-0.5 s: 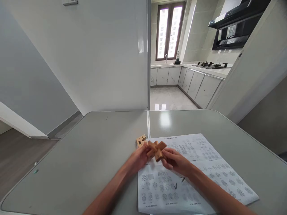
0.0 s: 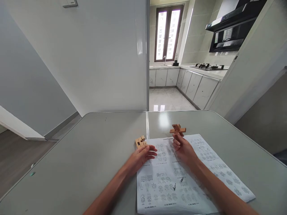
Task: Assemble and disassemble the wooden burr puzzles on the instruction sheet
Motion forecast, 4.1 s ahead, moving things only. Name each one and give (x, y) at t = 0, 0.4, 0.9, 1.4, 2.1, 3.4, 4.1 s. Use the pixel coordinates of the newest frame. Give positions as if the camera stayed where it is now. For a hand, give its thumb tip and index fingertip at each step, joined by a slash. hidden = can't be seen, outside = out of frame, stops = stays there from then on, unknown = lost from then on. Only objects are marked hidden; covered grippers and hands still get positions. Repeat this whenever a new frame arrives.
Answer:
dark wooden cross burr puzzle: (178, 130) (189, 131) (191, 131) stops
light wooden burr puzzle: (140, 142) (140, 142) (140, 142) (141, 143) (142, 143) (154, 156) (154, 154)
left hand: (150, 147)/(155, 149) (151, 149)/(155, 151) (149, 147)/(149, 154) (146, 145)/(141, 137) (147, 148)/(143, 136) (155, 167)/(152, 149) (154, 157)/(149, 142)
right hand: (177, 134)/(177, 134) (186, 130)/(187, 131) (189, 129)/(189, 132) (190, 129)/(188, 133) (171, 136)/(170, 141) (162, 155)/(158, 150) (162, 153)/(160, 152)

